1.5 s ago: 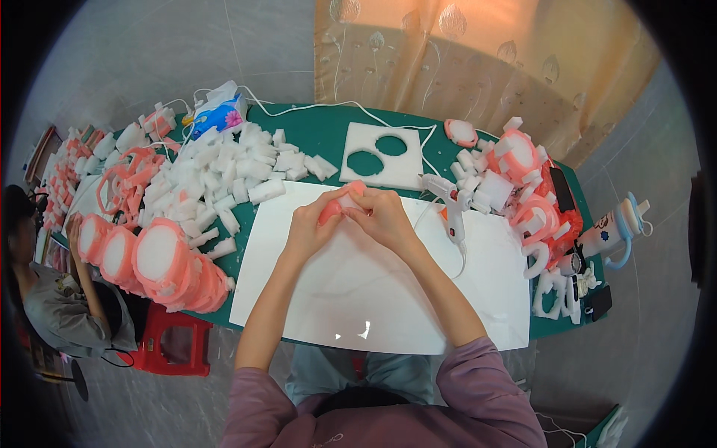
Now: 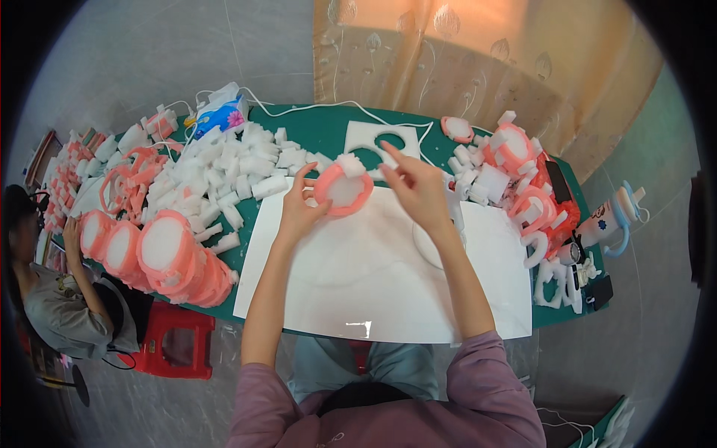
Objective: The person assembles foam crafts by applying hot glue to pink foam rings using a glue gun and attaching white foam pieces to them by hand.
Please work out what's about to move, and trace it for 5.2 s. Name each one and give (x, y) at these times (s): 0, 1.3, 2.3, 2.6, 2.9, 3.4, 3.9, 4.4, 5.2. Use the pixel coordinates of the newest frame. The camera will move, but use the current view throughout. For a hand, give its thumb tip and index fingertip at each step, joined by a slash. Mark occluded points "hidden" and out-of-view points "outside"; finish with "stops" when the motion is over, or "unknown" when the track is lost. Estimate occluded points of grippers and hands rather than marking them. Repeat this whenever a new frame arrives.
pink foam ring with white center: (343, 189) (341, 199) (350, 205) (349, 205) (348, 202) (346, 200) (346, 199) stops
white hot glue gun: (453, 202) (469, 188) (409, 222) (408, 222) (409, 224) (408, 225) (441, 191) stops
left hand: (332, 204)/(316, 163) (333, 205)/(321, 170) (344, 217)/(340, 195) (344, 216)/(339, 194) (343, 211)/(336, 192) (340, 209)/(333, 190) (341, 205)/(333, 186) stops
right hand: (384, 172)/(384, 156) (452, 208)/(453, 198) (401, 248)/(404, 243) (401, 251)/(405, 243) (405, 249)/(412, 248) (406, 249)/(407, 242) (436, 210)/(437, 204) (444, 214)/(455, 203) (244, 246)/(232, 230)

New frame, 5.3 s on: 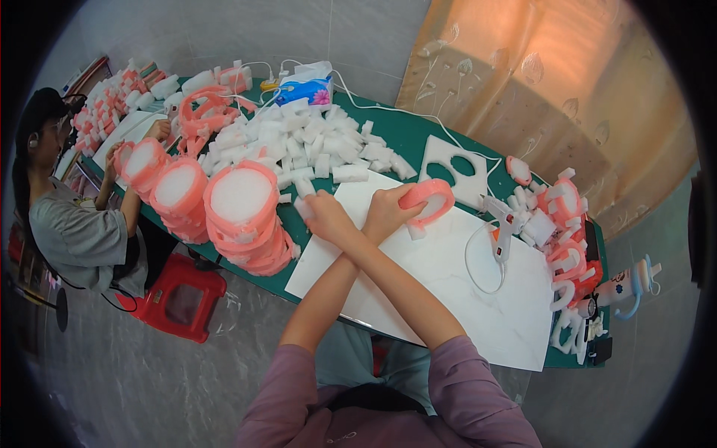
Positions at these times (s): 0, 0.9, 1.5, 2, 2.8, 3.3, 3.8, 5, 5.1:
small white foam roll: (303, 208) (459, 188) (441, 194) (438, 195) (425, 198) (437, 198) stops
left hand: (422, 206)/(418, 189) (423, 206)/(416, 189) (418, 204)/(412, 194) (420, 207)/(413, 195) (408, 208)/(419, 178) stops
right hand: (310, 218)/(305, 201) (467, 186)/(469, 185) (446, 186)/(451, 191) (440, 188)/(449, 196) (425, 188)/(432, 194) (437, 183)/(449, 184) (426, 199)/(430, 183) (425, 209)/(426, 179) (426, 210)/(427, 180)

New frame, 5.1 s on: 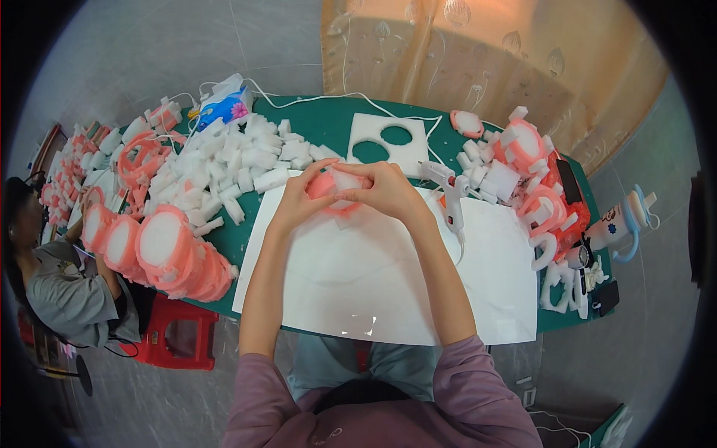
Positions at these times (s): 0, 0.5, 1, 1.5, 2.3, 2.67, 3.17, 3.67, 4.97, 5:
small white foam roll: (347, 181) (355, 182) (355, 180) (345, 182) (349, 188) (356, 179) (360, 179) (362, 180) (370, 165) (369, 166)
left hand: (338, 201)/(335, 162) (344, 202)/(339, 160) (344, 200)/(338, 160) (335, 199)/(326, 162) (340, 206)/(339, 163) (346, 199)/(336, 158) (349, 200)/(342, 163) (352, 200)/(345, 163) (332, 190)/(318, 155) (331, 189)/(319, 156)
right hand: (342, 199)/(339, 166) (354, 198)/(348, 172) (355, 195)/(348, 169) (341, 199)/(337, 166) (347, 206)/(343, 176) (354, 189)/(349, 162) (359, 189)/(356, 165) (358, 192)/(359, 169) (426, 140)/(418, 139) (438, 139)/(429, 138)

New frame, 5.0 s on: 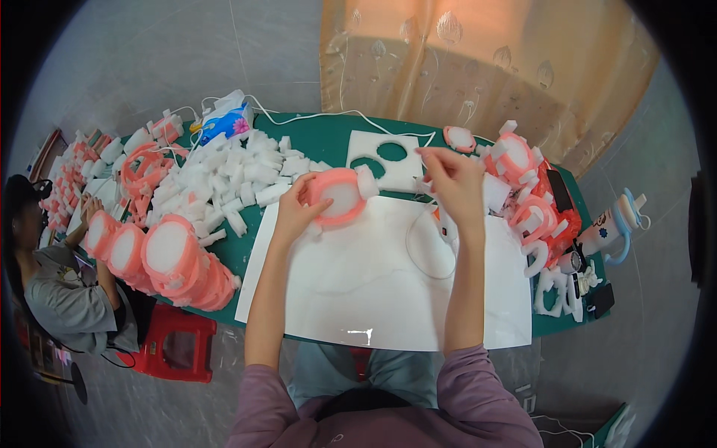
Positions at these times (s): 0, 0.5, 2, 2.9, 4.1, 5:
pink foam ring with white center: (336, 198) (338, 200) (367, 208) stops
small white foam roll: (366, 181) (373, 202) (405, 220) (408, 226) (404, 217) (404, 217)
left hand: (331, 204)/(319, 172) (332, 209)/(329, 182) (350, 221)/(361, 217) (362, 228)/(367, 230) stops
right hand: (430, 155)/(422, 154) (469, 235)/(472, 243) (402, 234)/(408, 209) (404, 238)/(408, 224) (396, 254)/(411, 212) (395, 252)/(409, 211)

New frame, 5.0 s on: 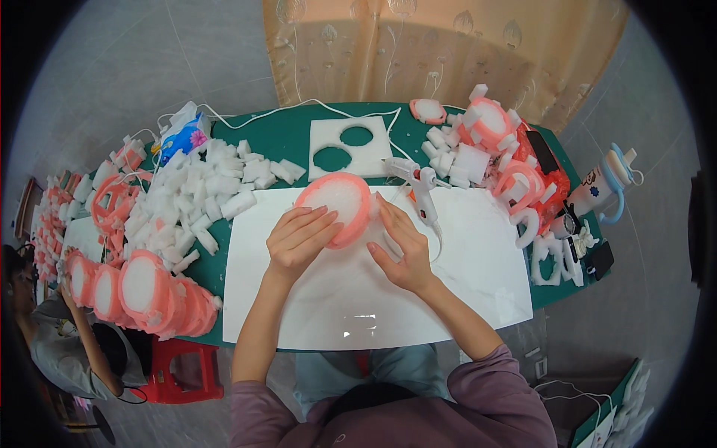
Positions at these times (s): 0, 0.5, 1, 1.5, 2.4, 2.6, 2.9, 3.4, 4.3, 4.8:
pink foam ring with white center: (334, 209) (333, 211) (336, 212) (337, 214) (339, 217) (338, 218) (337, 218) (337, 218) (322, 209) (309, 205)
small white foam roll: (374, 208) (372, 208) (372, 210) (373, 214) (374, 219) (373, 219) (373, 220) (371, 221) (359, 207) (345, 197)
left hand: (328, 228)/(335, 224) (328, 225)/(333, 222) (326, 227)/(334, 218) (326, 228)/(333, 220) (327, 232)/(337, 222) (325, 233)/(336, 223) (325, 232)/(334, 222) (322, 232)/(331, 220) (315, 221)/(316, 202) (304, 217)/(296, 187)
right hand: (370, 246)/(378, 201) (367, 248)/(376, 202) (366, 246)/(376, 204) (367, 246)/(374, 207) (372, 243)/(376, 212) (372, 242)/(375, 212) (375, 240)/(375, 211) (380, 235)/(373, 211) (416, 203)/(416, 208) (414, 192)/(428, 180)

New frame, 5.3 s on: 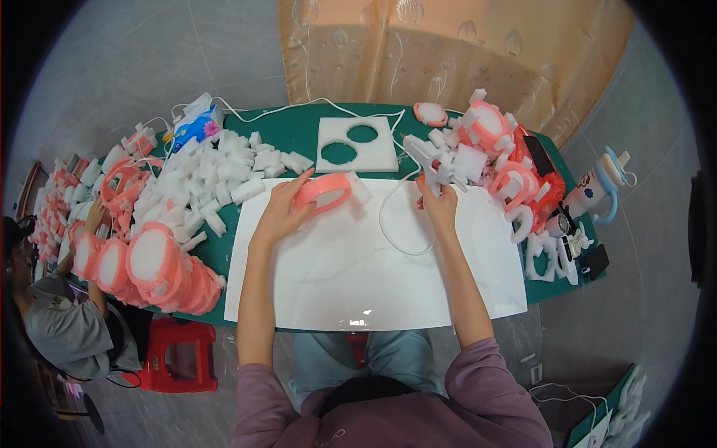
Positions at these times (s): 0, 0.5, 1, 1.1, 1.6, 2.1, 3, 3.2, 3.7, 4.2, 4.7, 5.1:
pink foam ring with white center: (323, 193) (317, 187) (322, 190) (321, 191) (322, 189) (317, 186) (302, 176) (308, 177) (327, 181) (332, 180) (333, 177) (332, 174)
white hot glue gun: (432, 165) (396, 180) (371, 197) (371, 198) (373, 198) (369, 200) (427, 168) (426, 168) (420, 164) (409, 169) stops
small white foam roll: (358, 188) (351, 172) (353, 174) (351, 174) (352, 173) (350, 174) (332, 158) (340, 161) (356, 170) (357, 169) (355, 167) (353, 164)
left hand: (315, 206)/(311, 174) (311, 198)/(302, 181) (318, 204)/(313, 185) (317, 204)/(312, 186) (317, 204)/(311, 184) (312, 199)/(306, 183) (299, 188)/(290, 172) (304, 189)/(294, 174) (323, 195)/(314, 180) (329, 194)/(320, 177) stops
right hand: (419, 183)/(422, 181) (390, 204)/(389, 196) (369, 225)/(372, 220) (370, 224)/(373, 220) (370, 224)/(375, 215) (370, 228)/(375, 218) (416, 184)/(419, 183) (419, 184)/(422, 181) (418, 180)/(428, 178) (265, 261)/(257, 244) (217, 208)/(210, 193) (208, 179)/(206, 168)

